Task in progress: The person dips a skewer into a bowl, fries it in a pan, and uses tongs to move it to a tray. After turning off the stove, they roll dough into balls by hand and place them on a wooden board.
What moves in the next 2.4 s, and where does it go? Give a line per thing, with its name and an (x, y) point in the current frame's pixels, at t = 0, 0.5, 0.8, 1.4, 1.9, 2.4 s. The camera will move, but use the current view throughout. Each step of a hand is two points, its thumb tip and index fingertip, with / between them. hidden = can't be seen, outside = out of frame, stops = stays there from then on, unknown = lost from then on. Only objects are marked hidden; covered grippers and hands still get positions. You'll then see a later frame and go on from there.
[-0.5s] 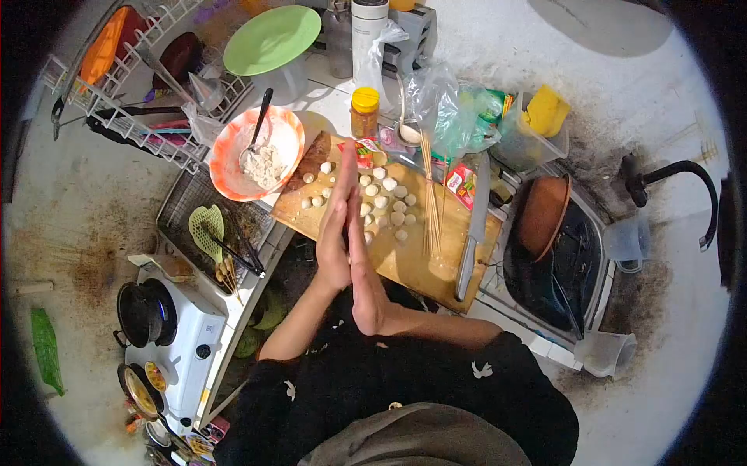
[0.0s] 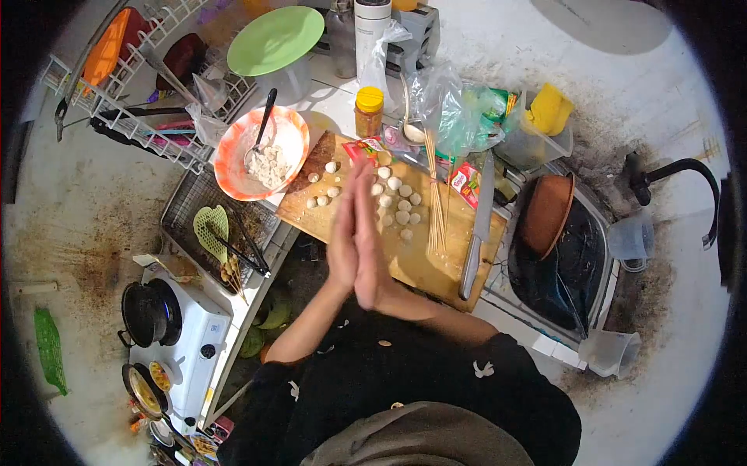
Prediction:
left hand: (349, 206)/(360, 173) (346, 237)/(337, 211) (349, 233)/(336, 200) (338, 231)/(333, 209) (336, 234)/(337, 218) (335, 234)/(335, 219)
right hand: (370, 240)/(374, 174) (416, 182)/(420, 152) (392, 211)/(391, 188) (376, 211)/(368, 200) (353, 230)/(351, 218) (353, 230)/(352, 221)

